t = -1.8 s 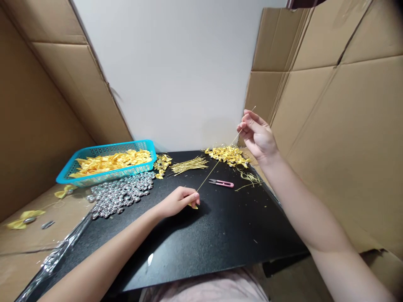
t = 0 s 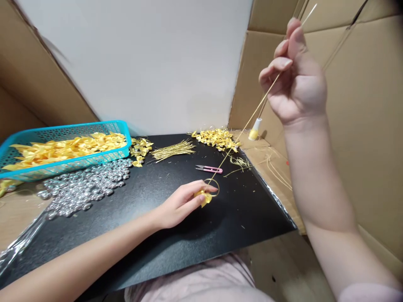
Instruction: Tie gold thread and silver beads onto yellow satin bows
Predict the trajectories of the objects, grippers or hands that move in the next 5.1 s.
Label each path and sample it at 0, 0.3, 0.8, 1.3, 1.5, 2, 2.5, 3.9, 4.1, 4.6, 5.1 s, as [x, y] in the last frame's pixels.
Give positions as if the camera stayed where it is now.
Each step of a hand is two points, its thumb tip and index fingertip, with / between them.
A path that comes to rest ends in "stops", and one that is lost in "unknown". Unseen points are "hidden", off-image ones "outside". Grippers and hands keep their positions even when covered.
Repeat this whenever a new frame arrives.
yellow satin bow with silver bead: [205, 197] [203, 195] [203, 198] [186, 187] [176, 181] [172, 181] [177, 181] hidden hidden hidden hidden
gold thread: [242, 132] [249, 128] [245, 134] [218, 158] [196, 156] [180, 153] [173, 175] [175, 174] stops
left hand: [206, 196]/[215, 194] [207, 196]/[203, 192] [207, 199]/[199, 195] [190, 185]/[188, 188] [182, 180]/[181, 171] [162, 157]/[171, 160] [189, 185]/[193, 195] [183, 180]/[186, 190] [180, 177]/[185, 188] [179, 176]/[191, 181] [177, 176]/[182, 188]
right hand: [283, 33]/[297, 24] [300, 11]/[320, 8] [277, 43]/[289, 32] [228, 94]/[225, 90] [217, 120]/[219, 112] [194, 155]/[195, 155] [186, 180]/[185, 180] [190, 177]/[184, 171] [187, 179]/[183, 176] [187, 183]/[181, 173] [186, 184]/[183, 171]

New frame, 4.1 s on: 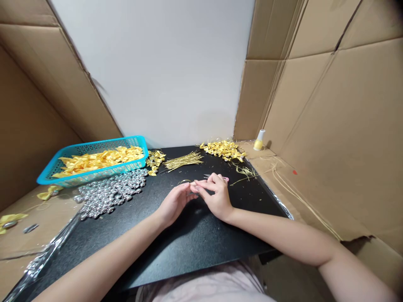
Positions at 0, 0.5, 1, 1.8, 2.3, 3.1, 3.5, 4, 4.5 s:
gold thread: [185, 180] [186, 181] [187, 180] [185, 181] [190, 183] [195, 185] [192, 184] stops
left hand: [191, 183]/[195, 193] [190, 182]/[200, 188] [188, 182]/[193, 193] [193, 185]/[189, 200] [190, 182]/[189, 195] [189, 187]/[184, 202] [190, 186]/[185, 202] [191, 185]/[190, 199] [190, 184]/[190, 198]
right hand: [197, 186]/[193, 183] [196, 190]/[192, 181] [195, 191]/[193, 178] [193, 187]/[196, 192] [193, 190]/[200, 198] [199, 179]/[203, 186] [195, 188]/[199, 188] [198, 184]/[200, 184] [194, 189]/[195, 190]

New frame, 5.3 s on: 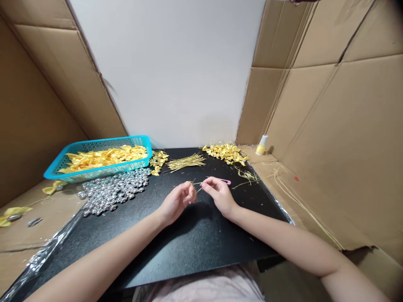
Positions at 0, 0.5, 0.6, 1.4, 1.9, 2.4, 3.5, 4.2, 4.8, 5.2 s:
left hand: [192, 184]/[190, 197] [192, 181]/[187, 196] [192, 182]/[187, 197] [197, 185]/[192, 201] [197, 185]/[190, 203] [194, 182]/[189, 198] [194, 182]/[193, 196] [194, 180]/[193, 193] [190, 181]/[189, 177] [193, 185]/[192, 184]
right hand: [202, 184]/[201, 188] [198, 193]/[198, 193] [198, 189]/[197, 184] [196, 189]/[197, 187] [200, 182]/[201, 181] [199, 190]/[193, 188] [199, 188]/[200, 192] [202, 186]/[203, 190] [198, 179]/[197, 182] [193, 173]/[193, 176]

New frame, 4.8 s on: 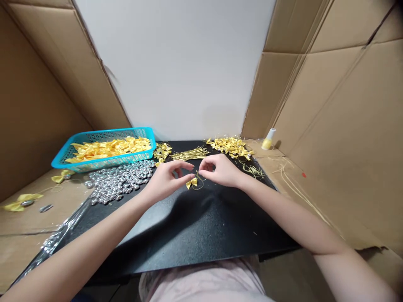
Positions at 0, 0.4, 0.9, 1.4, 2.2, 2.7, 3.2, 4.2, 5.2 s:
yellow satin bow with silver bead: [191, 182] [192, 183] [192, 182] [192, 183] [193, 183] [190, 185] [186, 186] [183, 183] [190, 195]
gold thread: [199, 178] [198, 176] [197, 176] [196, 172] [197, 168] [195, 166] [191, 167] [197, 165] [200, 174]
left hand: [194, 175]/[192, 171] [197, 179]/[196, 178] [189, 177]/[193, 175] [182, 168]/[183, 163] [193, 177]/[187, 183] [186, 208]/[190, 194] [185, 204]/[187, 192] [180, 201]/[185, 194] [186, 202]/[186, 198]
right hand: [202, 173]/[201, 175] [197, 167]/[196, 170] [197, 166]/[196, 169] [198, 166]/[198, 169] [206, 163]/[207, 164] [208, 156]/[210, 158] [209, 143]/[213, 145] [212, 136]/[214, 138] [205, 149]/[207, 150]

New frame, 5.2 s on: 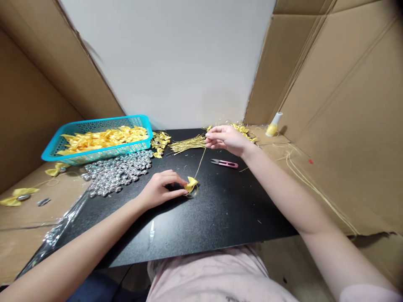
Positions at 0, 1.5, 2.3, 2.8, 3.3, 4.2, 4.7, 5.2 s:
yellow satin bow with silver bead: [191, 185] [197, 182] [196, 182] [195, 183] [200, 217] [203, 216] [203, 216] [202, 212]
gold thread: [200, 163] [202, 162] [207, 160] [208, 157] [206, 168] [212, 187] [207, 172] [208, 172]
left hand: [187, 192]/[187, 188] [199, 186]/[195, 188] [196, 185]/[192, 188] [194, 185]/[191, 187] [205, 213]/[197, 214] [205, 199]/[201, 207] stops
right hand: [206, 136]/[208, 137] [208, 125]/[212, 127] [223, 112]/[226, 114] [221, 111]/[224, 113] [214, 118]/[216, 119] [196, 165]/[195, 166] [203, 209]/[208, 208] [203, 205]/[206, 211]

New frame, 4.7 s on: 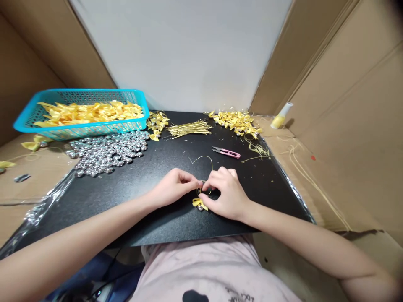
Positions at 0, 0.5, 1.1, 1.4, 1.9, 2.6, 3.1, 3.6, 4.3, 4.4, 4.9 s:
yellow satin bow with silver bead: [200, 204] [199, 200] [202, 198] [201, 199] [200, 197] [198, 197] [199, 194] [200, 194] [198, 182] [197, 177] [196, 164]
gold thread: [208, 159] [208, 159] [209, 160] [209, 159] [209, 159] [210, 160] [209, 159] [209, 159] [199, 158] [196, 159] [194, 154]
left hand: [204, 184]/[200, 194] [203, 185]/[202, 194] [197, 192]/[200, 194] [196, 191]/[197, 193] [193, 187]/[193, 192] [197, 188]/[194, 194] [195, 187]/[194, 193] [195, 188]/[194, 193] [195, 175]/[193, 181] [194, 169]/[192, 174] [195, 161]/[193, 165]
right hand: [201, 197]/[205, 196] [201, 193]/[204, 198] [200, 191]/[201, 195] [200, 192]/[200, 197] [202, 191]/[203, 196] [201, 188]/[203, 193] [203, 189]/[205, 193] [202, 188]/[203, 192] [198, 179]/[199, 175] [197, 171]/[198, 168] [198, 161]/[199, 161]

